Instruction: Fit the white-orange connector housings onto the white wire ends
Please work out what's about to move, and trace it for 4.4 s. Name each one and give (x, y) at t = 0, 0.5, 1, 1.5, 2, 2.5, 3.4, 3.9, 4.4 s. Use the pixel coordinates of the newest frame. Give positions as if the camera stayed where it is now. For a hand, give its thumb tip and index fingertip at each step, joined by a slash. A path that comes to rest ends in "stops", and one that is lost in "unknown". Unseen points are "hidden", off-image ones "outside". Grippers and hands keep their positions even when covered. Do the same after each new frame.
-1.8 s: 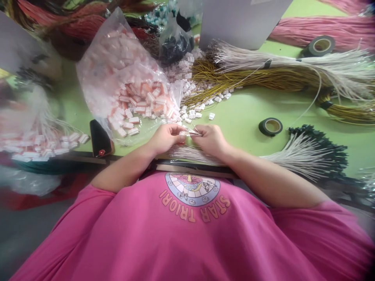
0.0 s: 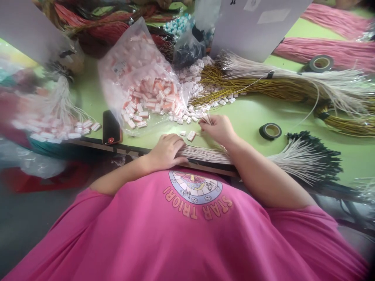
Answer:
small bunch of white wires: (208, 122) (212, 113) (211, 117) (208, 120) (205, 122) (203, 123) (210, 120) stops
white-orange connector housing: hidden hidden (188, 116) (192, 123) (193, 125) (192, 127) hidden hidden hidden
left hand: (188, 159)/(185, 147) (180, 121)/(181, 120) (186, 117)/(187, 114) (196, 125)/(195, 122) (197, 129)/(198, 125) (193, 131)/(196, 127) (191, 128)/(195, 119) (189, 120)/(184, 118) (196, 125)/(193, 120)
right hand: (201, 125)/(199, 128) (205, 120)/(204, 120) (201, 123)/(202, 126) (200, 125)/(203, 129) (198, 125)/(198, 131) (198, 126)/(197, 132) (201, 124)/(200, 126) (202, 125)/(202, 129) (202, 121)/(210, 129)

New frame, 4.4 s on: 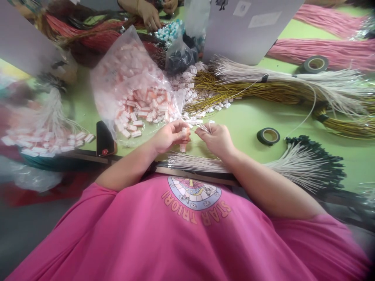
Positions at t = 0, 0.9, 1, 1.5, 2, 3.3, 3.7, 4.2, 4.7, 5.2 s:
white-orange connector housing: hidden hidden hidden hidden hidden hidden (176, 125) (187, 133) (186, 135) (189, 136)
left hand: (190, 135)/(187, 128) (170, 122)/(175, 117) (162, 114)/(169, 110) (186, 133)/(187, 128) (191, 134)/(189, 128) (175, 126)/(176, 122) (174, 129)/(178, 125) (191, 137)/(189, 130) (191, 138)/(190, 131) (192, 140)/(194, 134)
right hand: (197, 130)/(205, 138) (197, 130)/(195, 130) (197, 130)/(196, 128) (200, 133)/(201, 136) (197, 133)/(200, 138) (197, 132)/(197, 134) (199, 132)/(199, 135) (200, 134)/(202, 140) (198, 134)/(201, 141) (194, 135)/(195, 140)

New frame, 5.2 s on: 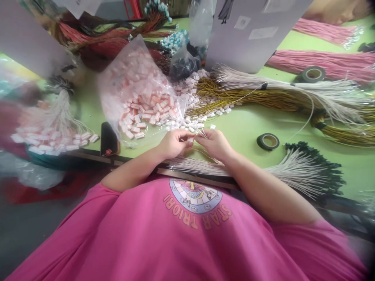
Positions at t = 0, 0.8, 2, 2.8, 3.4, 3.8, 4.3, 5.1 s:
small bunch of white wires: (203, 135) (210, 133) (205, 135) stops
white-orange connector housing: hidden (179, 129) (192, 137) hidden hidden hidden hidden hidden
white-orange connector housing: hidden hidden hidden (186, 134) (189, 136) (191, 140) hidden hidden
left hand: (193, 143)/(195, 138) (179, 131)/(180, 126) (195, 141)/(197, 136) (186, 133)/(187, 129) (194, 140)/(193, 134) (195, 145)/(197, 137) (156, 123)/(152, 116) (193, 140)/(192, 133)
right hand: (195, 138)/(197, 142) (201, 136)/(202, 138) (196, 136)/(199, 143) (200, 137)/(201, 140) (198, 137)/(204, 143) (195, 139)/(200, 145) (199, 136)/(198, 135) (198, 137)/(201, 144)

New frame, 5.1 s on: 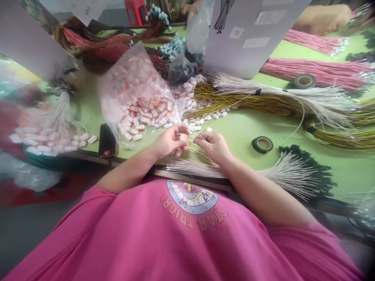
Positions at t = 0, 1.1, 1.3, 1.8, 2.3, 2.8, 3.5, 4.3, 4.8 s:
left hand: (190, 143)/(189, 135) (165, 131)/(169, 125) (143, 128)/(145, 123) (181, 137)/(178, 137) (190, 141)/(187, 135) (191, 143)/(191, 137) (145, 123)/(151, 119) (189, 144)/(188, 135) (192, 142)/(192, 137)
right hand: (194, 139)/(198, 146) (195, 138)/(196, 142) (196, 139)/(195, 136) (196, 140)/(197, 143) (196, 138)/(198, 145) (194, 138)/(197, 145) (196, 140)/(193, 138) (197, 141)/(198, 144) (195, 139)/(198, 146)

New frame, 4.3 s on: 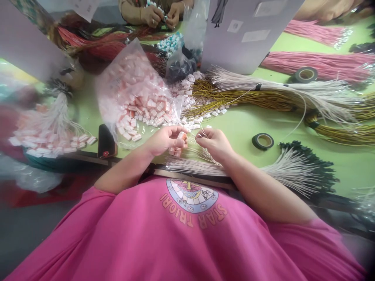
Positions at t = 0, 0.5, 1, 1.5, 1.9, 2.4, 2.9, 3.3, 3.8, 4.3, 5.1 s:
small bunch of white wires: (203, 135) (201, 137) (199, 138) (199, 137) (200, 136) (201, 138) (199, 138) (200, 138) (204, 140) (203, 142) (201, 145)
white-orange connector housing: (182, 136) (186, 139) (188, 141) (185, 138) hidden hidden hidden hidden hidden hidden hidden
left hand: (188, 143)/(187, 134) (191, 141)/(191, 136) (191, 145)/(193, 138) (185, 142)/(187, 137) (150, 116)/(152, 111) (187, 143)/(187, 136) (189, 141)/(188, 137) (192, 146)/(194, 142) (154, 104)/(155, 98) (155, 100)/(156, 97) (155, 132)/(154, 127)
right hand: (196, 140)/(197, 142) (194, 138)/(197, 144) (192, 139)/(195, 146) (193, 139)/(194, 144) (195, 138)/(194, 138) (194, 139)/(196, 145) (195, 140)/(194, 147) (193, 139)/(197, 148) (201, 129)/(196, 135) (199, 133)/(196, 141) (196, 140)/(192, 135)

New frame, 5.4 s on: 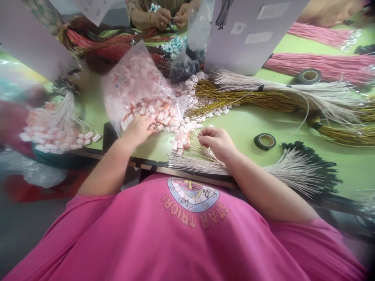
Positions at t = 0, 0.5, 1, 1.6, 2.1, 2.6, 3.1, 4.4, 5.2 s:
white-orange connector housing: hidden hidden hidden hidden hidden hidden (185, 142) (200, 121) hidden
left hand: (154, 129)/(155, 127) (192, 142)/(190, 135) (192, 143)/(194, 137) (195, 142)/(198, 137) (160, 130)/(160, 126) (182, 139)/(185, 143) (191, 146)/(192, 138) (191, 135)/(195, 125) (172, 138)/(175, 131)
right hand: (199, 140)/(200, 141) (196, 138)/(198, 144) (195, 139)/(196, 146) (197, 138)/(200, 144) (201, 133)/(197, 132) (198, 139)/(197, 143) (196, 143)/(197, 149) (197, 140)/(193, 142) (185, 165)/(188, 164)

